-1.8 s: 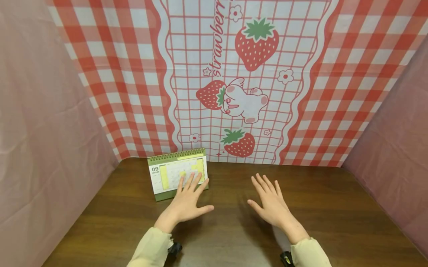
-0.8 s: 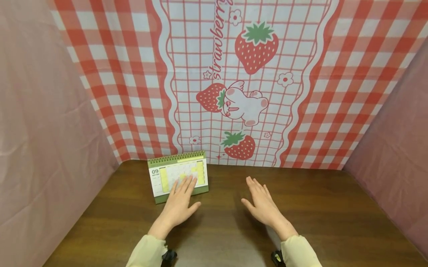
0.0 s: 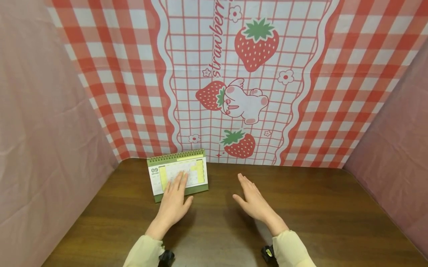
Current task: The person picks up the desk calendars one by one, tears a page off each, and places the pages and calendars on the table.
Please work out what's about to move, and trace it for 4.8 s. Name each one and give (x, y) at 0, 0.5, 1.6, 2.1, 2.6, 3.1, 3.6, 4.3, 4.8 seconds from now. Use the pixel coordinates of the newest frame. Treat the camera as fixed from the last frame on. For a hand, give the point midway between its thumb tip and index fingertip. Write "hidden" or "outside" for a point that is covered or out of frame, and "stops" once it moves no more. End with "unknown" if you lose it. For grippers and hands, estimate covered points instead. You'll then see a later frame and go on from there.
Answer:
left hand: (194, 184) (192, 183) (179, 179) (166, 175) (163, 177) (161, 177) (160, 179) (158, 184) (161, 185)

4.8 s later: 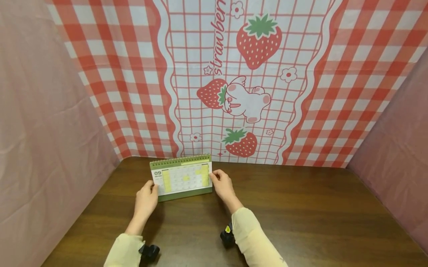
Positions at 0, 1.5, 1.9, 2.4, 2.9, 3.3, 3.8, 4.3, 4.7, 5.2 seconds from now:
green spiral-bound desk calendar: (182, 179) (194, 182) (197, 184) (201, 185) (203, 186) (206, 187) (210, 189) (212, 189) (214, 190) (218, 191)
white and yellow September calendar page: (182, 178) (194, 181) (197, 183) (201, 184) (203, 185) (206, 186) (210, 188) (212, 189) (214, 190) (218, 191)
left hand: (161, 183) (173, 189) (175, 190) (179, 192) (181, 193) (182, 195) (186, 196) (188, 196) (190, 197) (193, 197)
right hand: (214, 173) (225, 178) (228, 181) (231, 183) (234, 185) (237, 187) (241, 188) (243, 190) (244, 191) (250, 194)

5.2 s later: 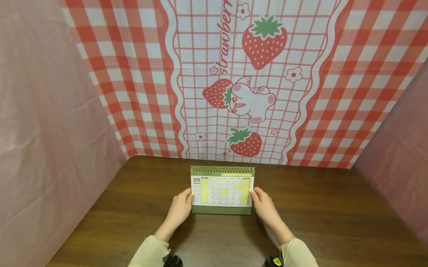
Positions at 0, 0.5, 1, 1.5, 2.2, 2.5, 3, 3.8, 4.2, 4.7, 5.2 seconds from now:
green spiral-bound desk calendar: (223, 190) (229, 191) (233, 192) (237, 191) (239, 190) stops
white and yellow September calendar page: (223, 189) (229, 191) (233, 191) (237, 190) stops
left hand: (198, 196) (204, 195) (208, 196) (213, 195) (215, 192) (215, 193) (216, 196) (214, 200) (214, 203) stops
right hand: (254, 193) (260, 195) (264, 195) (269, 195) (271, 194) (270, 194) (269, 193) (267, 184) (254, 191) (238, 190) (229, 194)

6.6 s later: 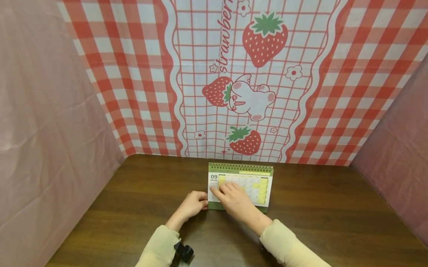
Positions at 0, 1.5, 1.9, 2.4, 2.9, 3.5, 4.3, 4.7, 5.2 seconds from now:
left hand: (213, 202) (214, 201) (214, 201) (213, 202) (213, 202) (213, 202) (217, 191) stops

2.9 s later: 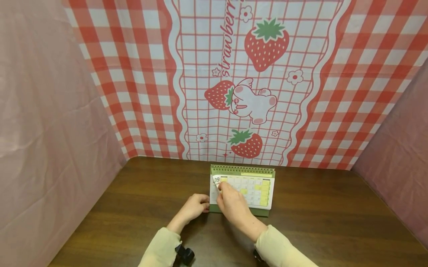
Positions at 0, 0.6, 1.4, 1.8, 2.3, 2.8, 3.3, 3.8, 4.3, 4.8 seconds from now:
left hand: (215, 204) (215, 204) (218, 194) stops
right hand: (223, 191) (223, 194) (224, 193) (223, 190) (220, 189) (222, 188) (230, 188) (232, 187) stops

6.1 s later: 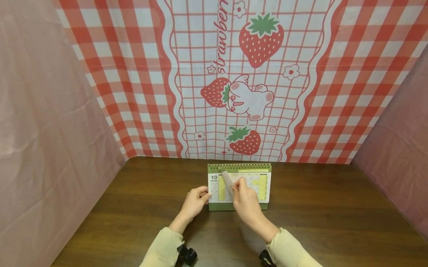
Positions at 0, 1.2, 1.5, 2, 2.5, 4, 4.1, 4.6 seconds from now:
right hand: (237, 186) (241, 188) (242, 188) (242, 188) (244, 188) (248, 184) stops

